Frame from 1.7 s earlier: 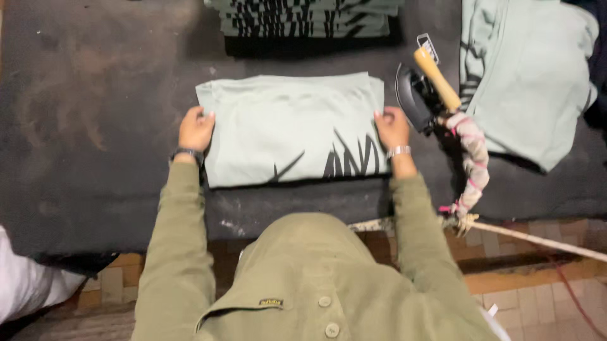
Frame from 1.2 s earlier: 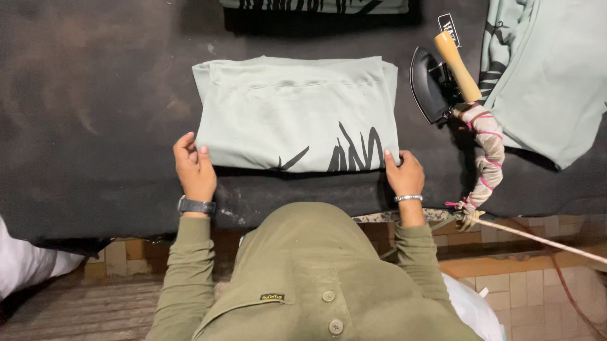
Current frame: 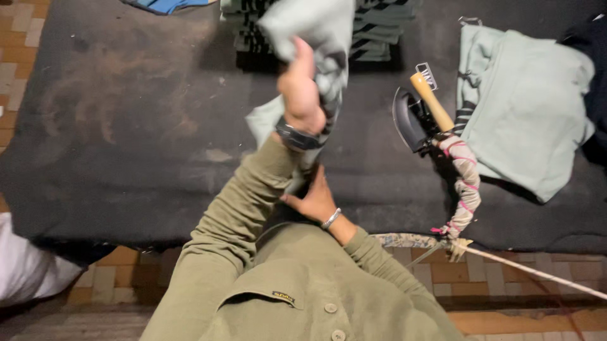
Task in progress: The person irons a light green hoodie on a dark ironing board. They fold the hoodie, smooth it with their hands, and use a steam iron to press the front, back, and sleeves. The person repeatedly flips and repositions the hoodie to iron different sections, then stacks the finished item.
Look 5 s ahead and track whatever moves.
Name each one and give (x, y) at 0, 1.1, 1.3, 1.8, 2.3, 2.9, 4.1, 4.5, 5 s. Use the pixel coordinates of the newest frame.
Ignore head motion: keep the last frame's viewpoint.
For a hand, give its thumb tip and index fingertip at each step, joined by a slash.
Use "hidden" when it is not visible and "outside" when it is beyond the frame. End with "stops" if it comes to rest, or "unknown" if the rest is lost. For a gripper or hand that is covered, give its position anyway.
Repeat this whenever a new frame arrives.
light green printed hoodie: (308, 81) (288, 137) (291, 135) (292, 137) (292, 137) (301, 133) (283, 138) (287, 139) (305, 121)
steam iron with wooden handle: (419, 116) (412, 118) (411, 120) (348, 99) (346, 144) (363, 160) (237, 92) (235, 103) (247, 156)
left hand: (296, 53)/(322, 54) (307, 182)/(306, 155) (308, 183)/(307, 158) (309, 186)/(308, 160) (267, 175)/(262, 159) (218, 174)/(217, 173) (212, 173)/(210, 174) (212, 173)/(212, 175) (192, 160)/(190, 157)
right hand: (292, 189)/(325, 157) (415, 127)/(439, 111) (418, 122)/(432, 118) (351, 101)/(361, 89) (360, 142)/(359, 131) (375, 160)/(382, 151) (241, 84)/(237, 71) (235, 95)/(233, 83) (255, 160)/(245, 145)

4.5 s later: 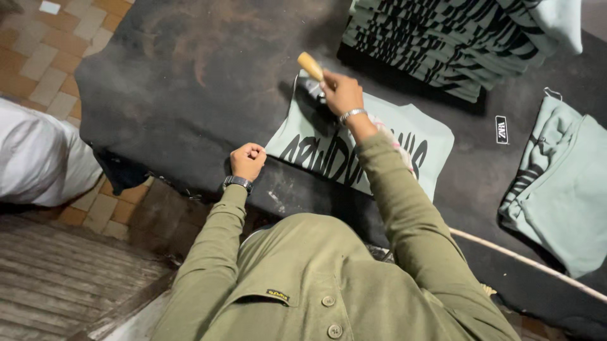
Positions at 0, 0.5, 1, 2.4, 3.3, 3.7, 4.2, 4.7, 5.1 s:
light green printed hoodie: (353, 147) (391, 141) (391, 141) (433, 155) outside stops
light green printed hoodie: (560, 185) (560, 185) (560, 185) (560, 185) (560, 185) (560, 185) (560, 185) (568, 195) (581, 205)
steam iron with wooden handle: (317, 93) (315, 151) (456, 201) (531, 229) (531, 229) (531, 229) (510, 216) (495, 208) (495, 208)
left hand: (262, 150)/(262, 151) (255, 132)/(254, 129) (264, 152)/(264, 145) (351, 54)/(368, 51) (356, 98)/(352, 98) (558, 231)/(559, 187) outside (504, 210)/(507, 194) (358, 181)/(358, 179)
right hand: (322, 85)/(324, 73) (322, 158)/(320, 140) (456, 214)/(487, 199) (565, 187)/(542, 167) (450, 195)/(457, 195) (442, 217)/(449, 216) (518, 231)/(533, 232) (588, 269)/(588, 291) outside

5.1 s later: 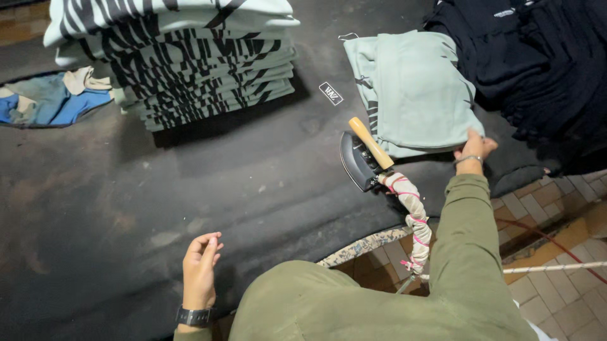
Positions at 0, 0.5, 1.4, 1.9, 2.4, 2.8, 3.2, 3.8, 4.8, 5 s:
light green printed hoodie: (415, 93) (308, 57) (200, 228) (221, 220) (198, 137) (231, 199) (232, 199) (234, 203) (237, 226) (233, 223)
left hand: (212, 240)/(216, 236) (227, 241)/(237, 234) (122, 272)/(91, 276) (94, 224)/(114, 207) (85, 226)/(73, 216) (146, 317)/(143, 315) (177, 285)/(166, 280) (166, 295)/(163, 292) (167, 340)/outside (144, 310)/(143, 312)
right hand: (461, 122)/(465, 121) (346, 55)/(343, 56) (268, 216)/(285, 202) (292, 173)/(285, 167) (322, 148)/(318, 136) (348, 239)/(351, 236) (321, 237)/(336, 223) (326, 230)/(337, 225) (346, 264)/(347, 263) (331, 242)/(333, 239)

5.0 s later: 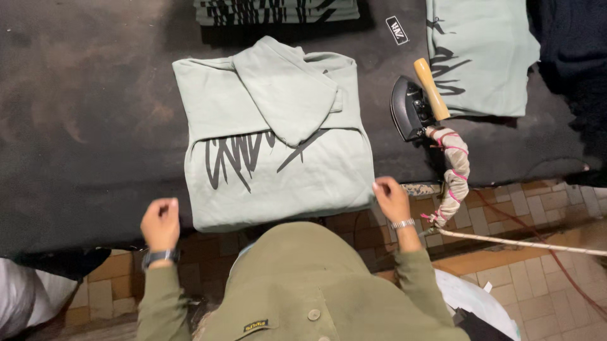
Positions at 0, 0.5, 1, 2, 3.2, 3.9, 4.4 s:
light green printed hoodie: (277, 140) (268, 131) (272, 132) (280, 138) (278, 123) (281, 118) (278, 115)
left hand: (179, 201)/(177, 203) (197, 135)/(215, 135) (208, 133)/(218, 133) (214, 133)/(217, 140) (252, 132)/(254, 129) (218, 85)/(204, 63) (229, 47)/(212, 29)
right hand: (373, 184)/(375, 182) (342, 86)/(339, 83) (347, 68)/(347, 62) (334, 86)/(342, 67) (332, 98)/(344, 87) (308, 132)/(310, 136) (304, 105)/(307, 90)

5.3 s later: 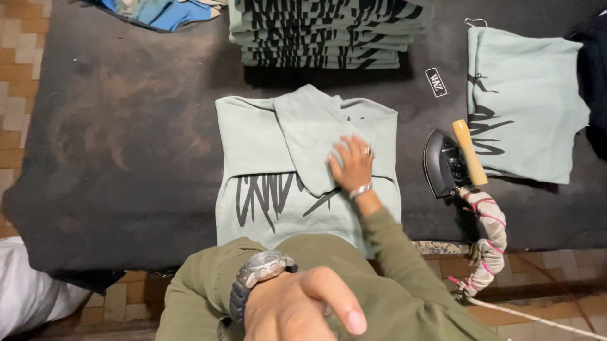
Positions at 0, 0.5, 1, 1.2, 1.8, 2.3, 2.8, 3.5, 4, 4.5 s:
steam iron with wooden handle: (451, 161) (436, 159) (369, 112) (364, 104) (364, 103) (294, 97) (309, 163) (223, 116) (249, 165) (443, 128)
left hand: (318, 322)/(316, 336) outside outside outside outside (296, 330)/outside (306, 328)/(293, 339) outside (273, 313)/(281, 278) (231, 200)/(223, 199)
right hand: (332, 156)/(336, 145) (446, 153)/(467, 149) (377, 107)/(392, 98) (372, 99)/(381, 88) (380, 95)/(387, 85) (303, 91)/(308, 79) (322, 167)/(323, 157) (218, 106)/(224, 96) (250, 155)/(248, 138) (442, 136)/(463, 108)

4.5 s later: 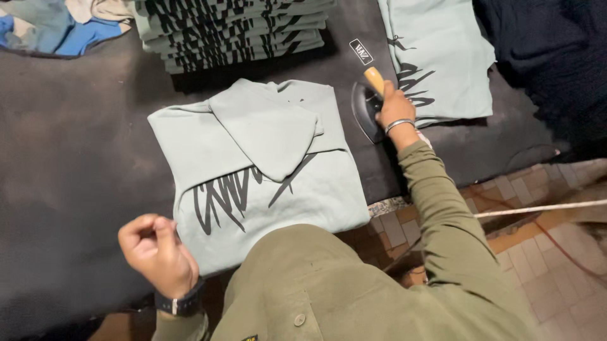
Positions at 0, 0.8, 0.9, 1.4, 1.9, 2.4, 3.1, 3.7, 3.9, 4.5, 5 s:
light green printed hoodie: (261, 170) (252, 172) (252, 173) (250, 170) (241, 126) (236, 132) (241, 133) (242, 142) (236, 147) (230, 142) (236, 151)
left hand: (160, 223)/(150, 223) (196, 271)/(187, 271) (195, 270)/(191, 272) (135, 214)/(143, 204) (153, 186)/(148, 186) (144, 200)/(140, 197) (155, 144)/(142, 140) (137, 121)/(122, 118) (195, 167)/(181, 147) (273, 192)/(269, 165) (269, 194)/(265, 169)
right hand: (374, 114)/(386, 84) (338, 224)/(350, 220) (346, 224)/(353, 224) (368, 164)/(362, 161) (339, 145)/(344, 145) (335, 144)/(340, 144) (330, 158)/(337, 155) (332, 165)/(339, 166) (336, 168)/(342, 170) (290, 99)/(300, 91) (300, 108)/(306, 94)

